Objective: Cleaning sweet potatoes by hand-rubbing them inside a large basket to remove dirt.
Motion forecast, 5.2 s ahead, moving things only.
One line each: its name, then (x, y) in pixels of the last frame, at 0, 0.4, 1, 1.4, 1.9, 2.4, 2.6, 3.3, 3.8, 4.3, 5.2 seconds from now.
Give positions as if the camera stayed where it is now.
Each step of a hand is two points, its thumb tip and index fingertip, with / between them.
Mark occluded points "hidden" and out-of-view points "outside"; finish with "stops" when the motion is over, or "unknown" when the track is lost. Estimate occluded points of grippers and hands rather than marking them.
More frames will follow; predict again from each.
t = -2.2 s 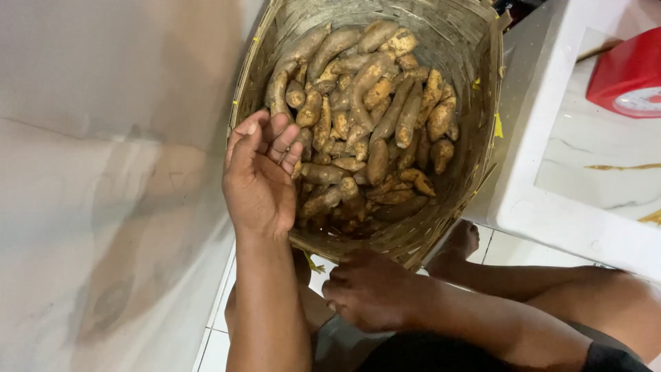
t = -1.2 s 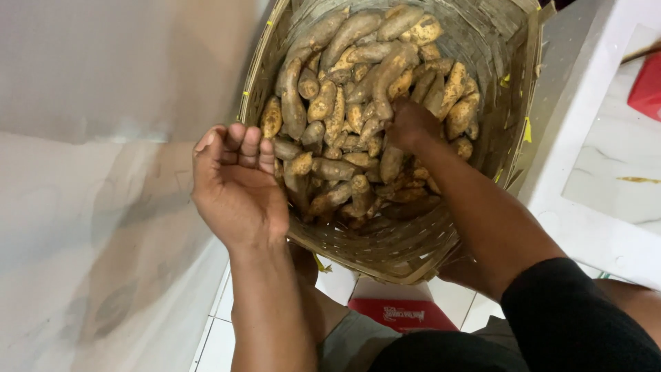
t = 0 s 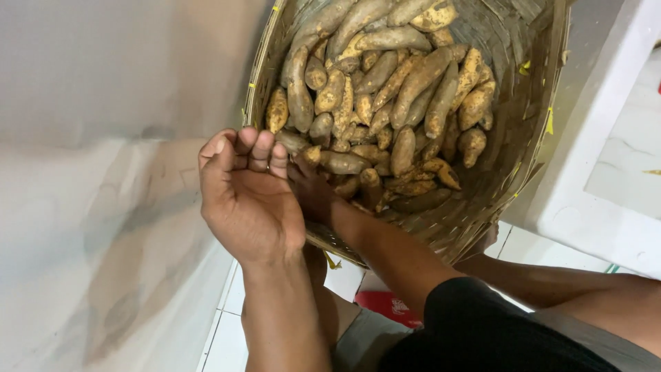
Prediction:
yellow-patched tapered sweet potato: hidden (308, 166) (415, 99) (403, 101) (360, 121) (360, 121) (360, 121) (360, 121) (352, 115) (369, 141) (469, 46)
left hand: (221, 144)/(227, 138) (221, 143)/(228, 135) (236, 137)/(241, 131) (242, 133)/(248, 124) (248, 133)/(254, 123) (251, 132)/(257, 122) (254, 131)/(260, 122) (265, 127)/(269, 120) (262, 126)/(267, 117) (266, 126)/(271, 116) (270, 127)/(275, 115)
right hand: (278, 189)/(279, 178) (314, 170)/(315, 156) (437, 113)/(439, 94) (424, 118)/(429, 108) (398, 140)/(400, 135) (423, 111)/(419, 113) (431, 97)/(427, 101) (389, 127)/(387, 118) (350, 139)/(360, 105) (368, 135)/(375, 108) (461, 59)/(471, 35)

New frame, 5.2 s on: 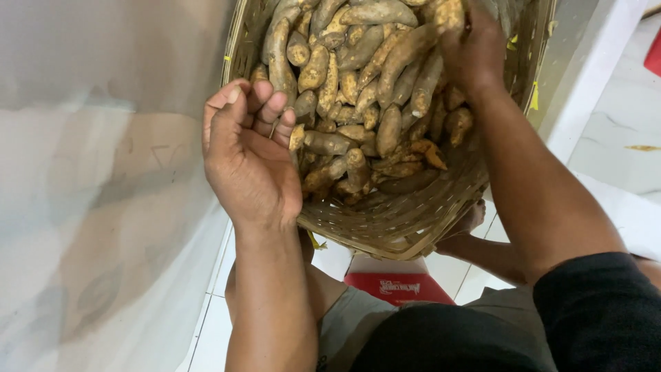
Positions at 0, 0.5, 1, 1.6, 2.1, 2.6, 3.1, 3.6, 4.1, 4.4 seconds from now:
large long brown sweet potato: (405, 53) (419, 43) (418, 46) (453, 28) (436, 39) (396, 122) (396, 132) (408, 130) (404, 139) (401, 157)
left hand: (235, 98)/(242, 87) (243, 96)/(249, 88) (246, 95)/(251, 87) (250, 95)/(252, 85) (259, 92)/(257, 83) (354, 114)/(335, 88) (373, 142)/(376, 108) (380, 167)/(370, 104) (376, 170)/(378, 119) (395, 187)/(380, 155)
right hand: (445, 34)/(454, 9) (402, 88)/(383, 54) (442, 24)/(445, 10) (485, 18)/(486, 26) (462, 46)/(466, 47) (424, 128)/(416, 100) (405, 145)/(414, 129) (423, 123)/(438, 100) (412, 140)/(417, 117) (411, 160)/(413, 146)

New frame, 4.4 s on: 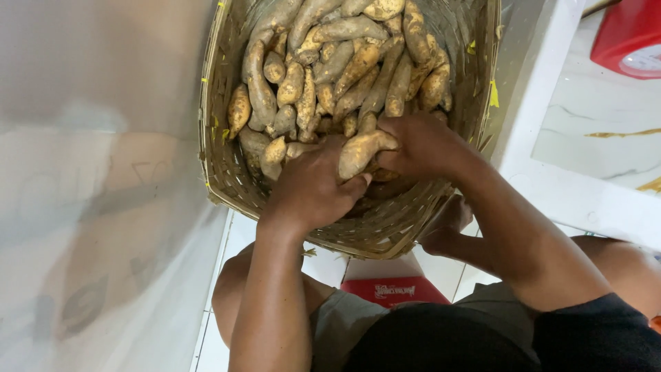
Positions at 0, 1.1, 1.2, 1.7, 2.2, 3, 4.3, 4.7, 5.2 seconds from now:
large long brown sweet potato: (356, 155) (352, 166) (349, 165) (311, 137) (307, 120) (295, 116) (370, 123) (361, 123) (360, 128)
short sweet potato end piece: hidden hidden hidden (420, 100) (402, 92) hidden hidden hidden hidden
left hand: (364, 187)/(350, 158) (351, 178)/(345, 143) (348, 182)/(346, 143) (329, 156)/(316, 120) (321, 132)/(292, 98) (271, 101)/(294, 89) (346, 118)/(357, 92) (336, 117)/(345, 85) (336, 121)/(346, 81)
right hand: (383, 161)/(384, 148) (380, 160)/(386, 130) (379, 156)/(384, 126) (383, 123)/(394, 119) (396, 96)/(405, 73) (352, 170)/(344, 168) (358, 117)/(368, 72) (339, 121)/(348, 81) (337, 144)/(338, 96)

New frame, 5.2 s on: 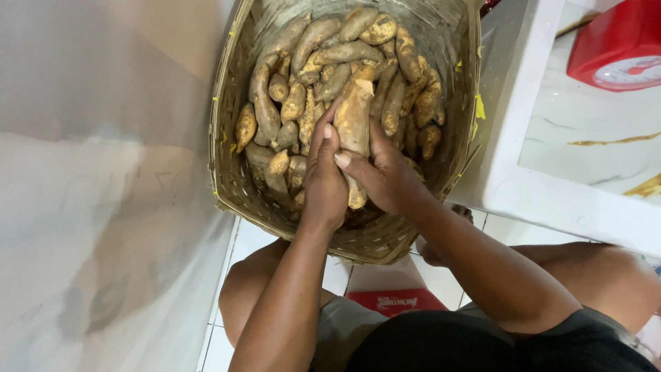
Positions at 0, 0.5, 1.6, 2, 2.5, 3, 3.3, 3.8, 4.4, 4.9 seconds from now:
large long brown sweet potato: (353, 134) (346, 132) (358, 141) (371, 140) (367, 138) (356, 139) (363, 135) (357, 134) (374, 117) (364, 124)
left hand: (330, 127)/(340, 93) (318, 126)/(330, 92) (336, 124)/(345, 96) (354, 128)/(358, 94) (345, 131)/(352, 99) (332, 127)/(349, 105) (336, 122)/(349, 105) (329, 120)/(346, 109) (347, 121)/(353, 109) (336, 119)/(349, 106)
right hand: (332, 149)/(333, 107) (320, 153)/(322, 116) (366, 79)/(335, 115) (383, 81)/(349, 108) (379, 77)/(341, 97) (363, 91)/(337, 106) (338, 135)/(332, 129) (353, 127)/(346, 138) (346, 109)/(350, 108) (359, 104)/(349, 116)

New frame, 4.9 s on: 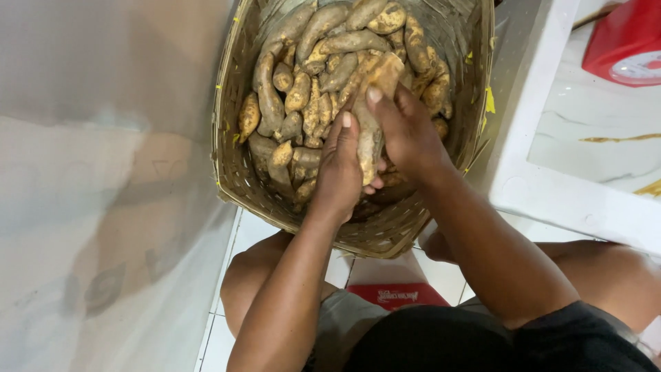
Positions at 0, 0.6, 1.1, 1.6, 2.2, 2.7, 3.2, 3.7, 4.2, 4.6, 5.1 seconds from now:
large long brown sweet potato: (372, 119) (372, 121) (379, 124) (373, 122) (368, 120) (368, 117) (366, 118) (374, 124) (372, 122) (374, 127) (381, 132)
left hand: (344, 114)/(356, 101) (344, 119)/(358, 104) (367, 125)/(361, 97) (354, 118)/(356, 95) (344, 118)/(352, 92) (344, 115)/(350, 94) (344, 114)/(354, 96) (349, 115)/(363, 100) (350, 116)/(356, 94) (358, 121)/(363, 100) (359, 126)/(370, 106)
right hand: (368, 99)/(357, 111) (392, 75)/(362, 105) (396, 67)/(363, 100) (392, 84)/(360, 109) (369, 104)/(349, 110) (378, 106)/(357, 116) (367, 113)/(355, 125) (379, 100)/(355, 121) (368, 92)/(349, 108) (387, 70)/(360, 107) (392, 64)/(362, 87)

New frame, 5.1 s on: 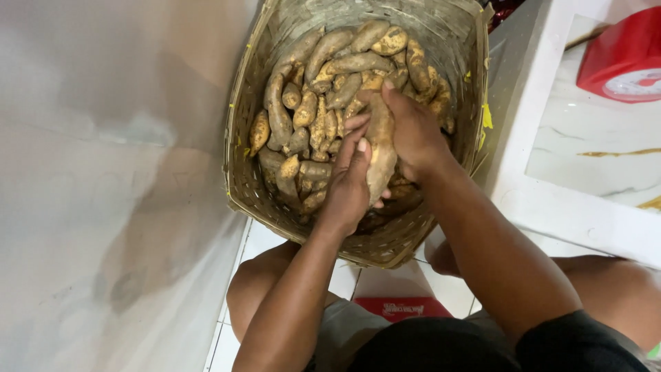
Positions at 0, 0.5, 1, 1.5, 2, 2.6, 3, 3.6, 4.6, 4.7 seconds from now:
large long brown sweet potato: (380, 147) (373, 148) (367, 151) (369, 142) (368, 140) (377, 145) (370, 138) (369, 140) (373, 140) (378, 141)
left hand: (359, 141)/(371, 124) (354, 138)/(364, 121) (349, 134)/(364, 122) (352, 133)/(365, 116) (351, 137)/(355, 112) (354, 139)/(360, 113) (344, 137)/(356, 113) (346, 139)/(356, 120) (350, 132)/(359, 112) (352, 136)/(359, 117)
right hand: (387, 86)/(362, 106) (380, 93)/(359, 94) (368, 98)/(372, 85) (377, 110)/(367, 106) (367, 113)/(351, 130) (380, 109)/(364, 125) (362, 122)/(364, 112) (350, 142)/(358, 117) (373, 120)/(361, 122) (368, 129)/(364, 119)

